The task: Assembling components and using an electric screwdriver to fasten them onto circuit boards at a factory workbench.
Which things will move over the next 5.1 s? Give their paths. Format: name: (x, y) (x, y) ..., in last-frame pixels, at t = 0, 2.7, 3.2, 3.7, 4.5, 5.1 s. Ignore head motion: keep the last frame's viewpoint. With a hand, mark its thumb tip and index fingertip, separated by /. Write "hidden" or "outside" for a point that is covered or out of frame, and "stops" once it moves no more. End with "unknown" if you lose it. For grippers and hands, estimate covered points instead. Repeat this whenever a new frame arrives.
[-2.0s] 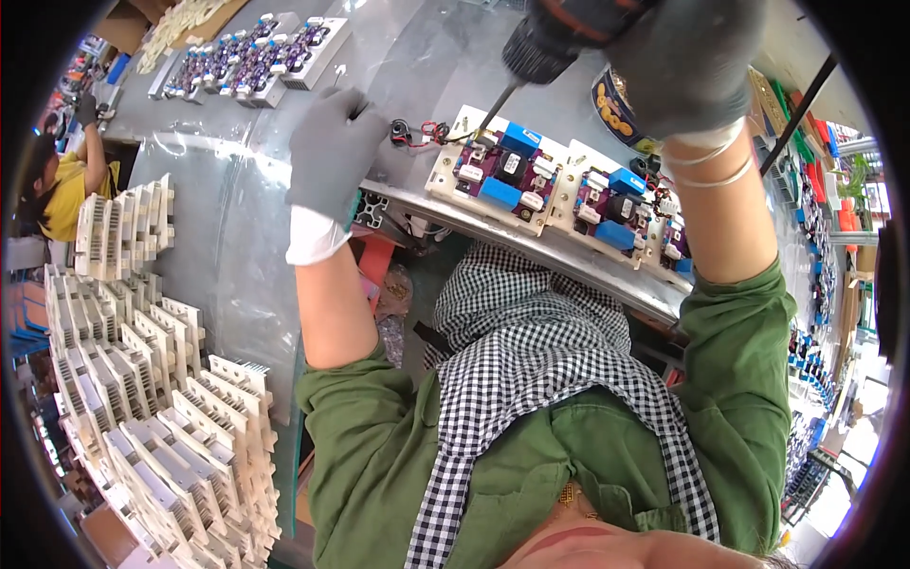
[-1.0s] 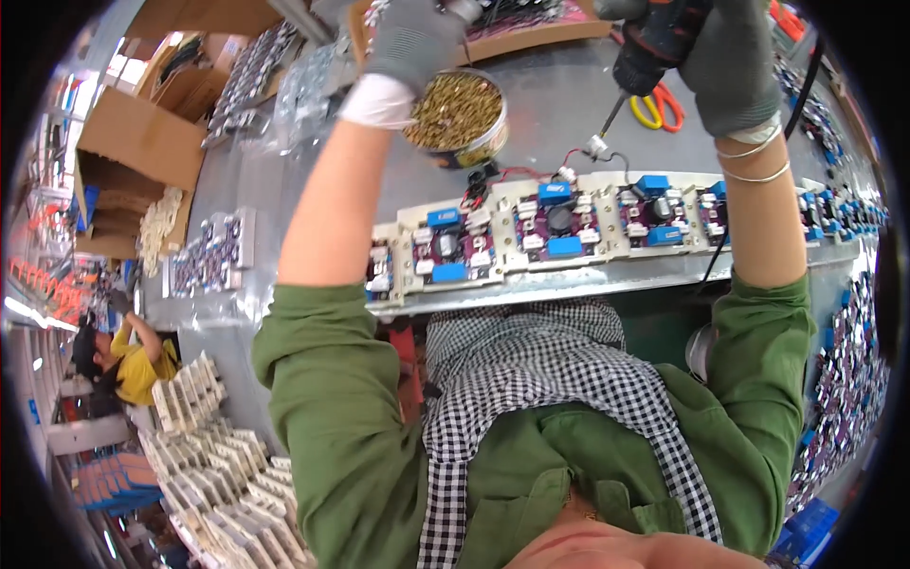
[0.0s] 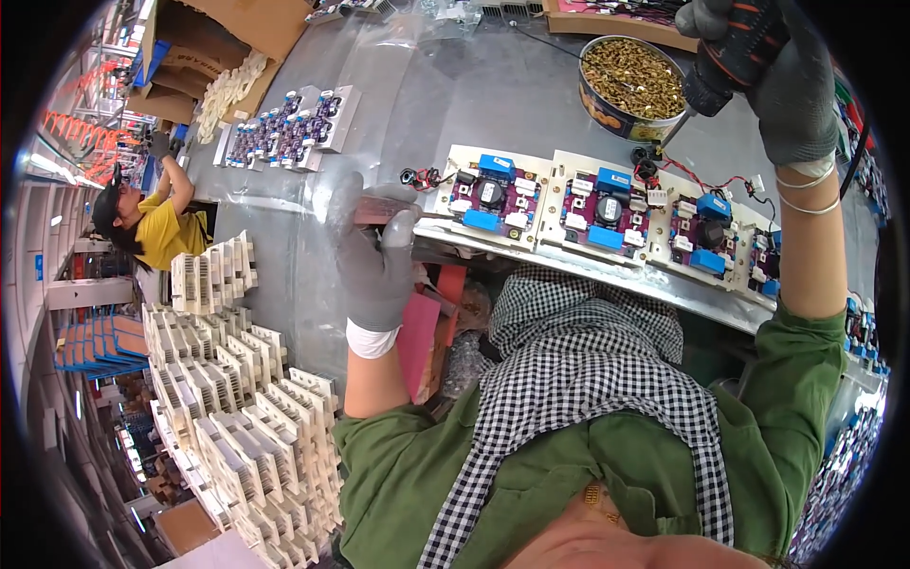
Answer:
orange and black electric screwdriver: (739, 46) hidden hidden (725, 31) (825, 144) hidden
manual screwdriver with translucent reddish handle: (381, 212) (431, 129) (481, 152) (431, 175) (401, 111) (661, 10)
left hand: (399, 213)/(347, 170) (450, 122)/(430, 76) (441, 86)/(421, 38) (450, 132)/(426, 87) (412, 102)/(379, 44) (662, 30)/outside

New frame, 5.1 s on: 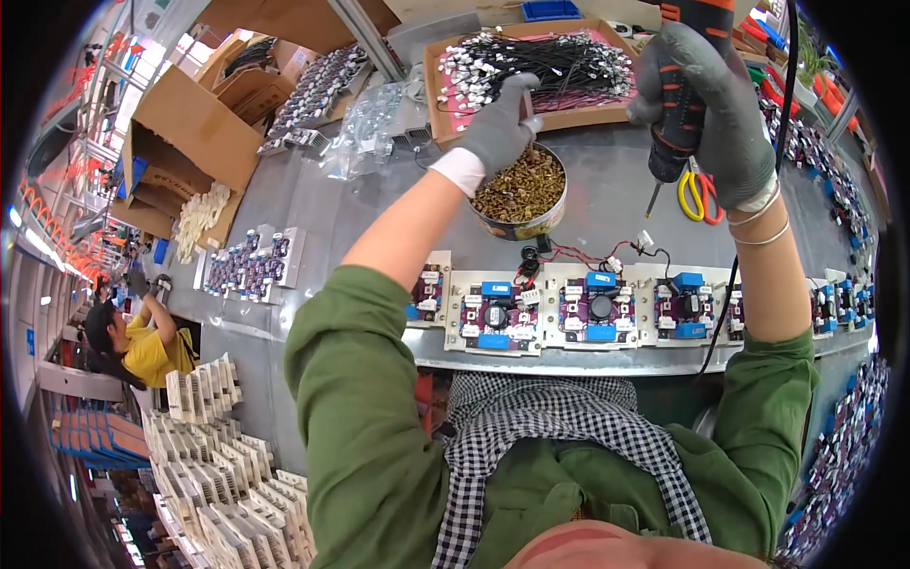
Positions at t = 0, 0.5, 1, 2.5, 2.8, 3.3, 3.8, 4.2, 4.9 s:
orange and black electric screwdriver: (688, 78) (654, 97) (438, 143) (312, 206) (305, 221) (319, 201) (342, 169) (343, 170) (389, 172)
purple circuit board on white base: (428, 290) (428, 290) (428, 290) (415, 297) (421, 294) (406, 288) (420, 284) stops
left hand: (544, 121)/(531, 80) (482, 179)/(479, 173) (337, 259)/(340, 248) (392, 312)/(395, 301) (398, 310)/(399, 297) (416, 316)/(374, 279) (440, 319)/(395, 284) stops
right hand: (689, 43)/(658, 55) (621, 15)/outside (355, 70)/(372, 76) (286, 248)/(290, 202) (276, 267)/(294, 236) (284, 186)/(300, 176) (308, 185)/(328, 186) (316, 199)/(323, 193) (323, 150)/(352, 141)

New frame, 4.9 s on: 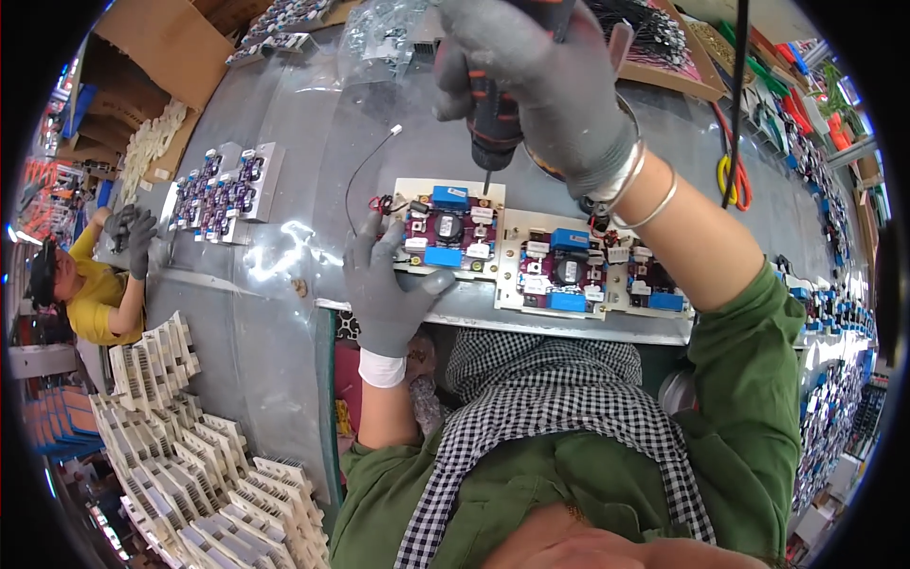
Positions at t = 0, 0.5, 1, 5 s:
orange and black electric screwdriver: (505, 64) (505, 110) (496, 85) hidden
purple circuit board on white base: (446, 228) (450, 224) (447, 221) (311, 222)
left hand: (453, 270)/(398, 222) (456, 272)/(399, 222) (457, 275)/(397, 222) (364, 212)/(350, 150)
right hand: outside/(435, 7) (429, 31)/(449, 39) (426, 82)/(428, 47) unknown

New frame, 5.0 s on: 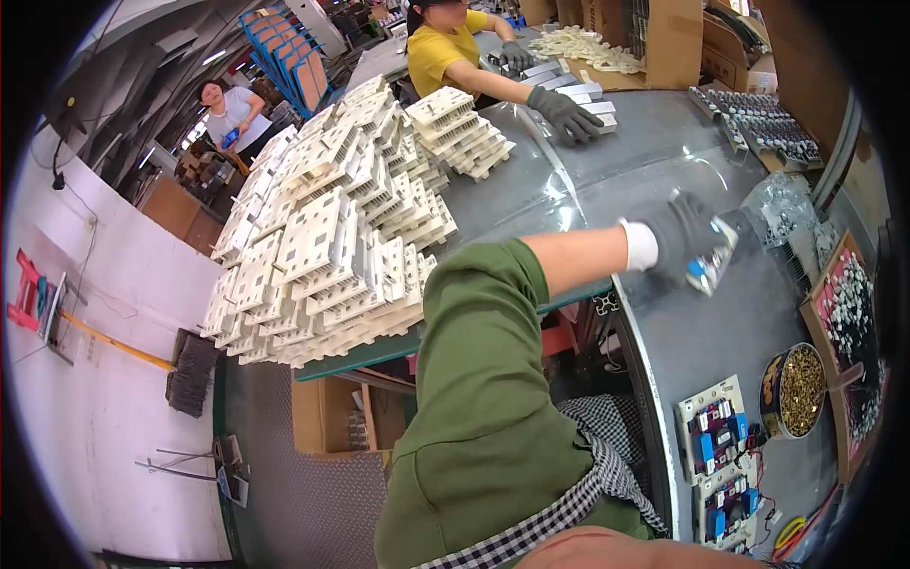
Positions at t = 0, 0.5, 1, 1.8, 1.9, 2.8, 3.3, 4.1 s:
orange and black electric screwdriver: hidden hidden hidden hidden hidden (850, 411) (847, 432) hidden
purple circuit board on white base: (711, 253) (609, 138) (592, 113) (616, 131) stops
small brass screw: hidden hidden hidden hidden hidden (745, 391) (753, 398) (752, 418)
left hand: (685, 280)/(720, 247) (615, 159)/(622, 127) (609, 120)/(606, 112) (796, 384)/(802, 376) (806, 378)/(810, 364) (740, 394)/(760, 366) (748, 398)/(772, 379) (743, 416)/(776, 383)

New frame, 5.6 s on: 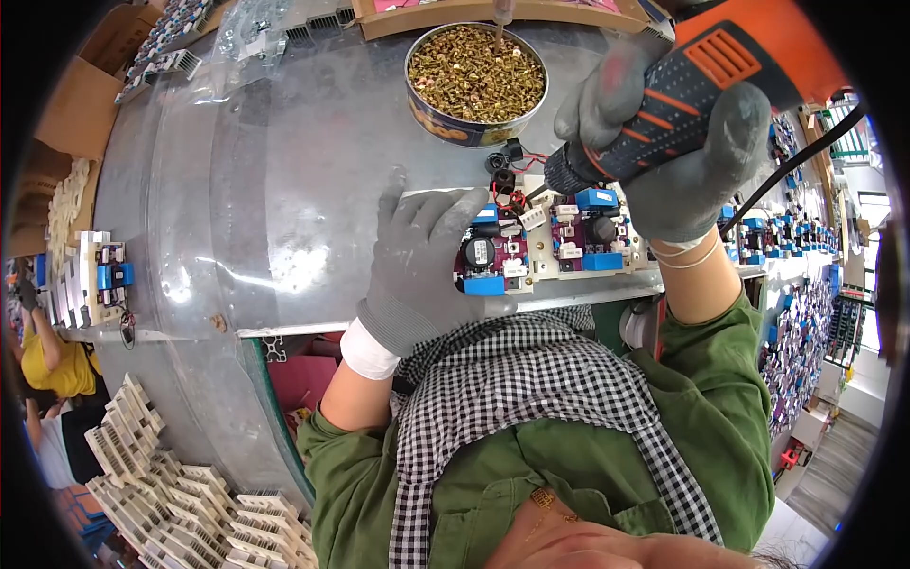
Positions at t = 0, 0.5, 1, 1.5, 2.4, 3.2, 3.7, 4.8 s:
orange and black electric screwdriver: (697, 92) (709, 98) (713, 107) (688, 110) (579, 20) outside (705, 115) (362, 147)
left hand: (516, 303)/(484, 191) (511, 299)/(483, 192) (507, 305)/(484, 194) (516, 298)/(487, 193) (492, 289)/(472, 194) (470, 284)/(451, 211) (438, 76)/(439, 66) (375, 226)/(343, 178)
right hand: (777, 118)/(632, 54) (782, 143)/outside (794, 163)/outside (733, 167)/(590, 113) (529, 93)/(491, 44) (479, 116)/outside unknown

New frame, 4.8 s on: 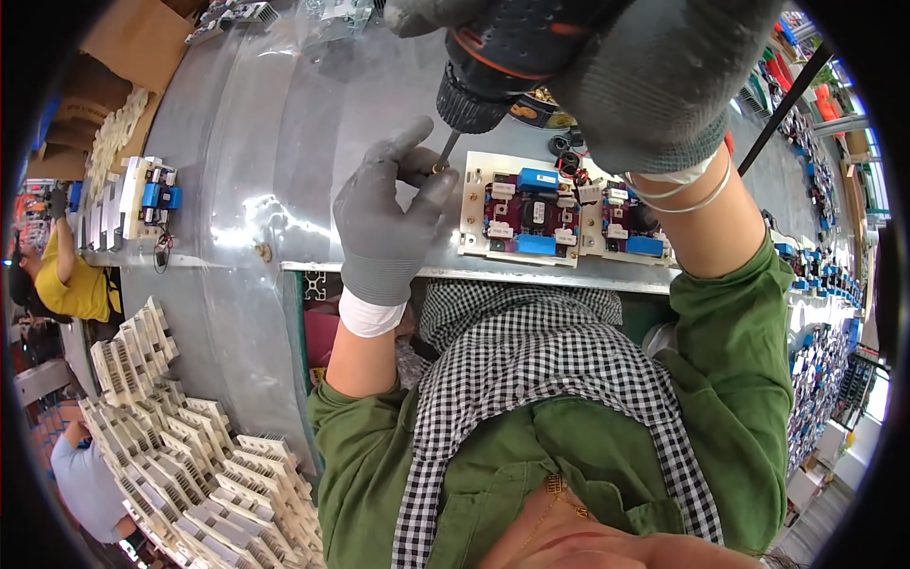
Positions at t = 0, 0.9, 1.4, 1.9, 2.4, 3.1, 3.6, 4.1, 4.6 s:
orange and black electric screwdriver: (519, 40) (606, 59) (597, 47) (632, 63) (660, 27) (758, 172) (825, 176) (835, 213) (777, 210)
manual screwdriver with translucent reddish handle: (578, 6) (578, 6) (578, 6) (578, 6) (578, 6) (578, 6) (578, 6) outside (585, 265)
small brass screw: (438, 168) (512, 164) (516, 156) hidden hidden hidden hidden hidden hidden
small brass screw: hidden hidden hidden (466, 199) (468, 212) (573, 254) hidden hidden hidden
left hand: (444, 173)/(422, 126) (486, 237)/(471, 178) (486, 238)/(470, 184) (472, 210)/(418, 138) (486, 207)/(454, 130) (531, 266)/(548, 214) (549, 104)/(532, 58) unknown

